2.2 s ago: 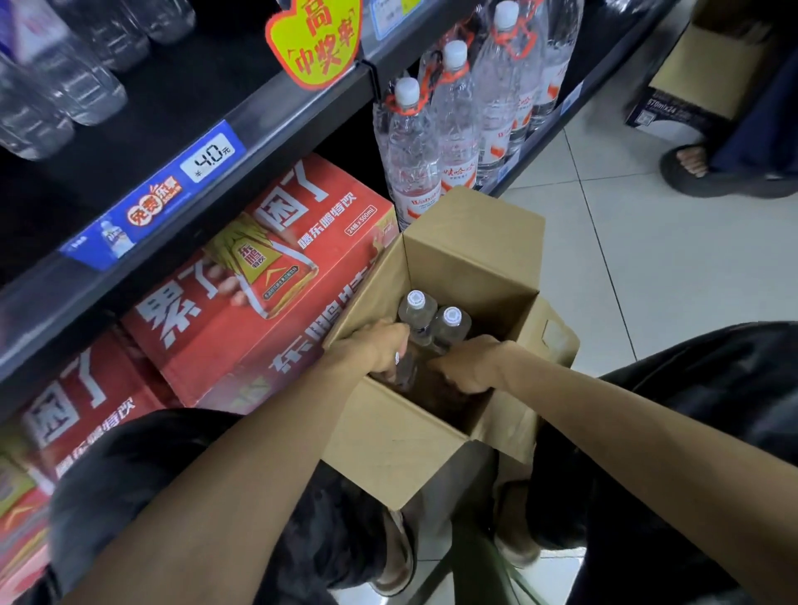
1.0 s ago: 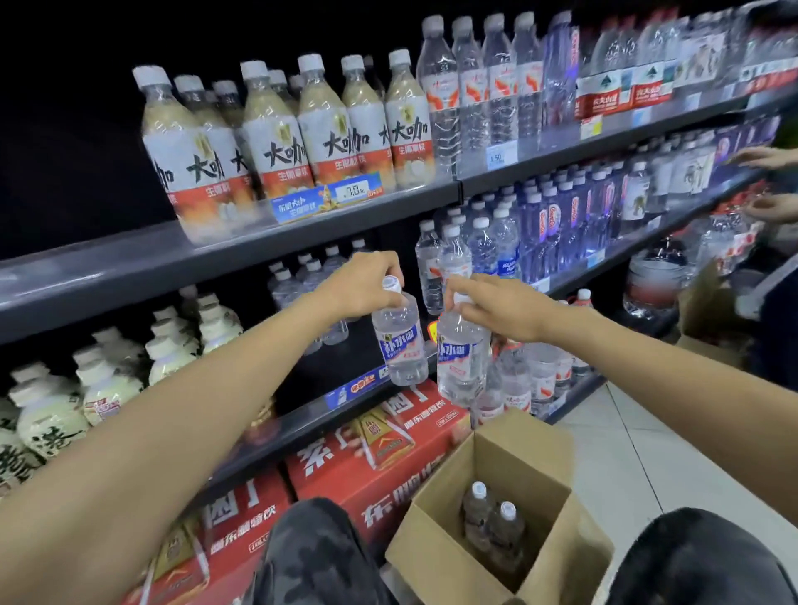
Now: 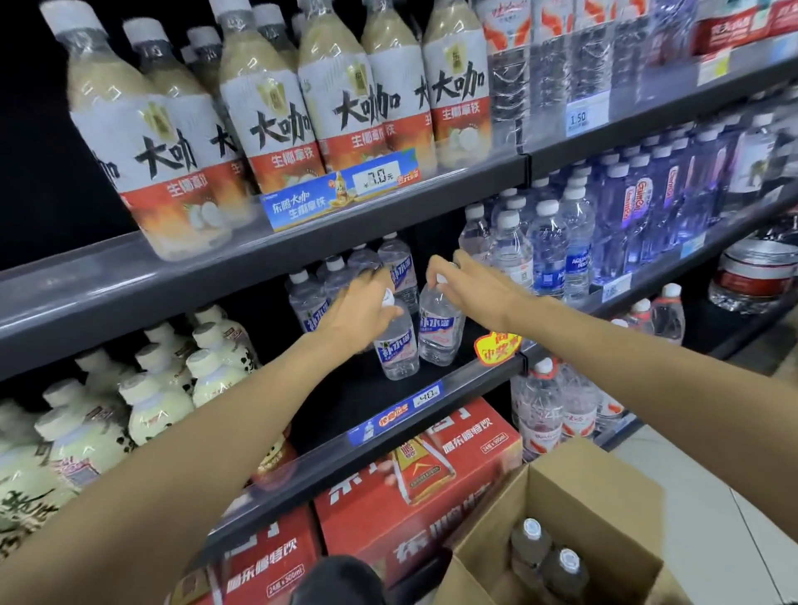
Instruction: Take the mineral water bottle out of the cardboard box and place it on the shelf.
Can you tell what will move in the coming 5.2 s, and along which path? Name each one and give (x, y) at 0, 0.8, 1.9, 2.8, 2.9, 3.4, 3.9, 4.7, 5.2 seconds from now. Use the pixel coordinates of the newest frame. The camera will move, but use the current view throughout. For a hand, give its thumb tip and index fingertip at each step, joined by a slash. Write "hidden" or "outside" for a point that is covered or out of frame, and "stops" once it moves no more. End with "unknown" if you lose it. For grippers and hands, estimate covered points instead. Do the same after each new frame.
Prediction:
clear water bottle with blue and pink label: (395, 339) (399, 317) (388, 296) (363, 281) stops
clear water bottle with blue and pink label: (440, 322) (434, 313) (414, 290) (408, 271) stops
clear water bottle with blue and pink label: (530, 551) (530, 551) (530, 551) (530, 551) (530, 551) (530, 551) (538, 569) (529, 571) (514, 515)
clear water bottle with blue and pink label: (565, 575) (565, 575) (565, 575) (565, 575) (565, 575) (565, 575) (557, 584) outside (571, 543)
left hand: (400, 308)/(388, 284) (389, 309)/(393, 256) (379, 286)/(377, 252) (482, 390)/(488, 370) (501, 428)/(510, 410) (537, 542)/(551, 525) (532, 555)/(542, 526) (522, 551)/(533, 539) (522, 497)/(527, 484)
right hand: (443, 287)/(438, 283) (437, 309)/(412, 258) (416, 275)/(391, 249) (523, 428)/(522, 409) (545, 467)/(544, 450) (576, 562)/(569, 536) (571, 570)/(553, 530) (580, 581)/(566, 563) (568, 510)/(556, 480)

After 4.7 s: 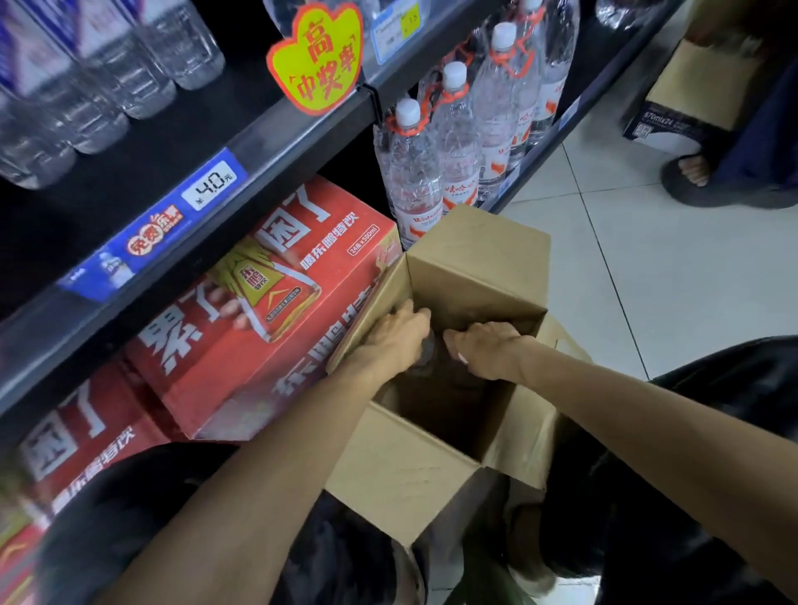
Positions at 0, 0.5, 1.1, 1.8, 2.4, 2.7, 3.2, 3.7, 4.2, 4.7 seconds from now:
clear water bottle with blue and pink label: (421, 355) (390, 311) (174, 32) (25, 127) (51, 138) (41, 141) (2, 132) outside outside outside
clear water bottle with blue and pink label: (466, 372) (454, 320) (344, 38) (116, 54) (117, 97) (98, 98) (72, 90) (32, 78) (14, 45) (14, 45)
left hand: (411, 344)/(421, 328) (391, 294)/(395, 275) outside outside outside outside outside outside outside outside
right hand: (468, 351)/(454, 339) (448, 291)/(432, 259) outside outside outside outside outside outside outside outside

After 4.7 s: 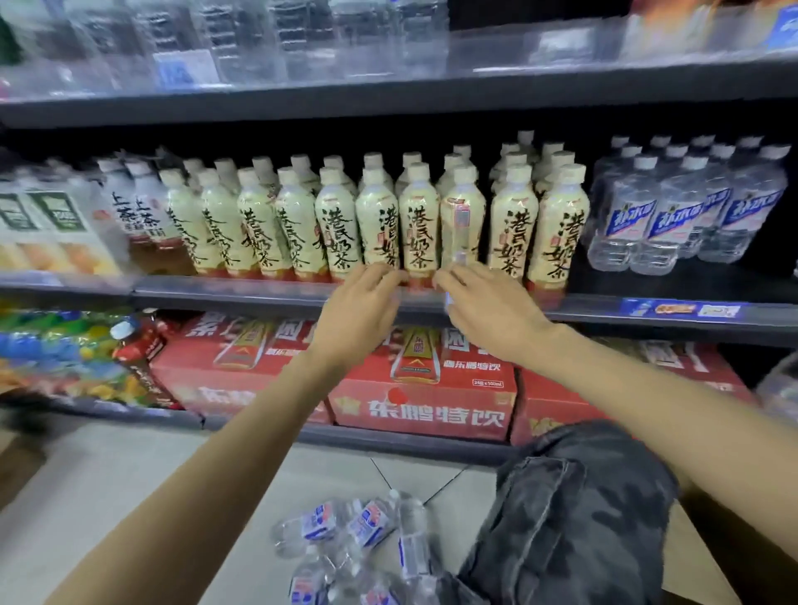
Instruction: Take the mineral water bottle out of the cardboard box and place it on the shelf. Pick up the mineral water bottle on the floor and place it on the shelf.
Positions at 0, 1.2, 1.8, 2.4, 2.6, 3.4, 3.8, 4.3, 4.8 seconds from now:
clear water bottle with blue and pink label: (368, 526) (368, 526) (379, 523) (374, 519) (370, 510) (342, 451) (383, 356) (557, 245) outside
clear water bottle with blue and pink label: (414, 543) (414, 543) (414, 543) (423, 531) (414, 529) (404, 445) (447, 354) (686, 265) outside
left hand: (395, 298)/(401, 274) (368, 523)/(367, 487) (388, 529)/(385, 490) (384, 528)/(382, 489) (377, 526)/(374, 486) (349, 458)/(344, 413) (398, 358)/(390, 307) (563, 249)/(562, 182) (796, 223)/outside
right hand: (453, 308)/(444, 281) (422, 533)/(387, 520) (428, 575)/(398, 572) (439, 544)/(419, 538) (436, 536)/(415, 520) (404, 461)/(399, 427) (436, 355)/(440, 317) (654, 244)/(667, 220) outside

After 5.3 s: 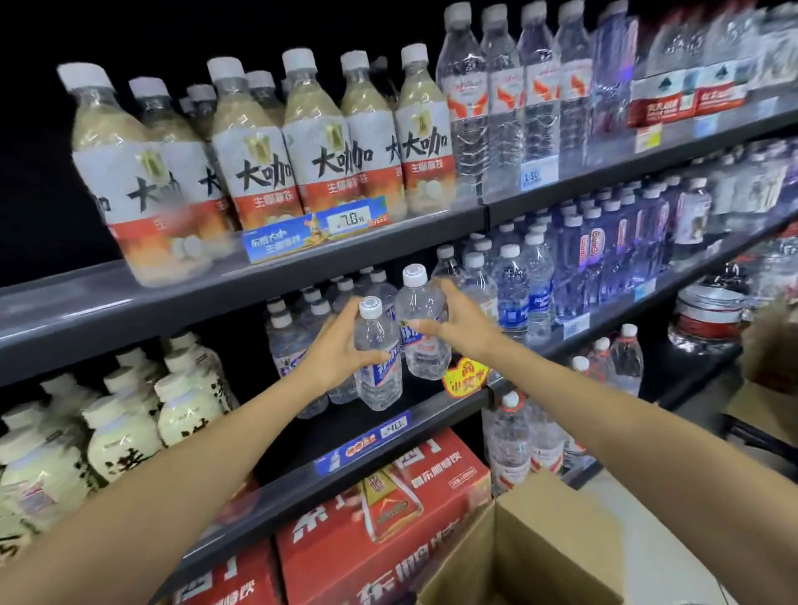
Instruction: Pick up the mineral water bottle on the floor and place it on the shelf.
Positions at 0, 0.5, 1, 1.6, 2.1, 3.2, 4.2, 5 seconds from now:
clear water bottle with blue and pink label: (377, 354) (379, 358) (379, 358) (371, 345) (371, 343) (377, 333) stops
clear water bottle with blue and pink label: (423, 324) (414, 329) (415, 339) (404, 330) (400, 328) (371, 367) stops
left hand: (398, 358)/(378, 305) (381, 354)/(369, 307) (375, 346)/(373, 289) (368, 331)/(365, 281) (366, 327)/(363, 275) outside outside outside
right hand: (398, 322)/(425, 284) (407, 326)/(415, 298) (421, 332)/(412, 283) (422, 320)/(401, 272) (418, 318)/(394, 279) outside outside outside

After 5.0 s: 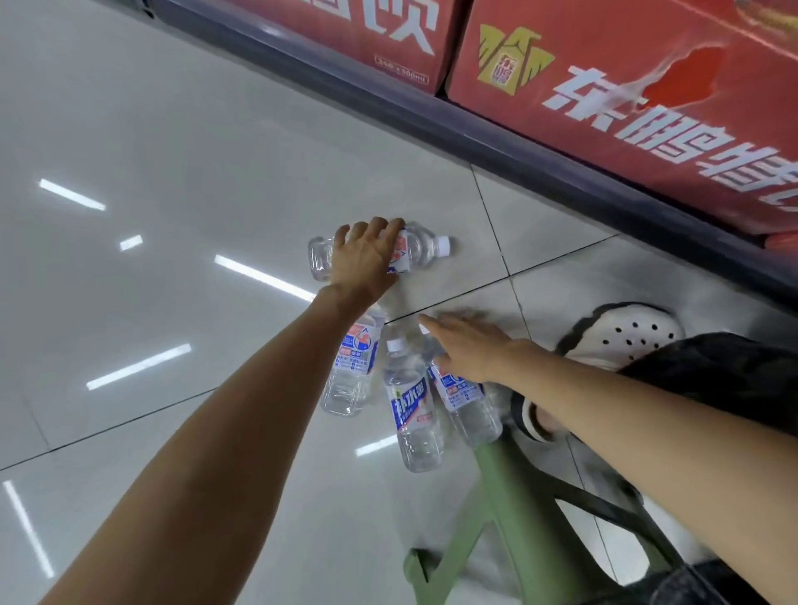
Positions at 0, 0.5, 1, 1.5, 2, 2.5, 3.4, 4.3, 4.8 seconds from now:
clear water bottle with blue and pink label: (378, 251) (383, 254) (385, 254) (441, 236) outside hidden hidden hidden hidden
clear water bottle with blue and pink label: (461, 389) (460, 384) (474, 392) (547, 377) outside hidden hidden hidden hidden
left hand: (397, 273)/(396, 222) (393, 275)/(401, 226) (394, 280)/(406, 224) (452, 281)/(450, 200) outside unknown
right hand: (437, 354)/(417, 308) (425, 340)/(429, 321) (451, 352)/(449, 336) (548, 345)/(552, 326) outside unknown

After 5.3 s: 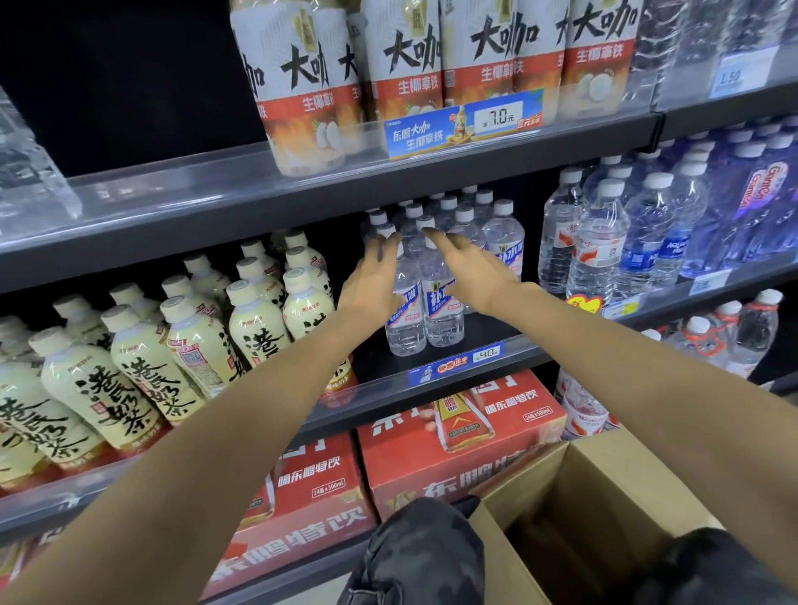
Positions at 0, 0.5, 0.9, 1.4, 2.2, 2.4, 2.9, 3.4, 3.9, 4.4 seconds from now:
left hand: (396, 303)/(397, 238) (330, 328)/(345, 284) (128, 514)/(133, 466) outside outside outside outside outside outside outside
right hand: (457, 287)/(430, 230) (392, 328)/(384, 292) (201, 503)/(192, 459) outside outside outside outside outside outside outside

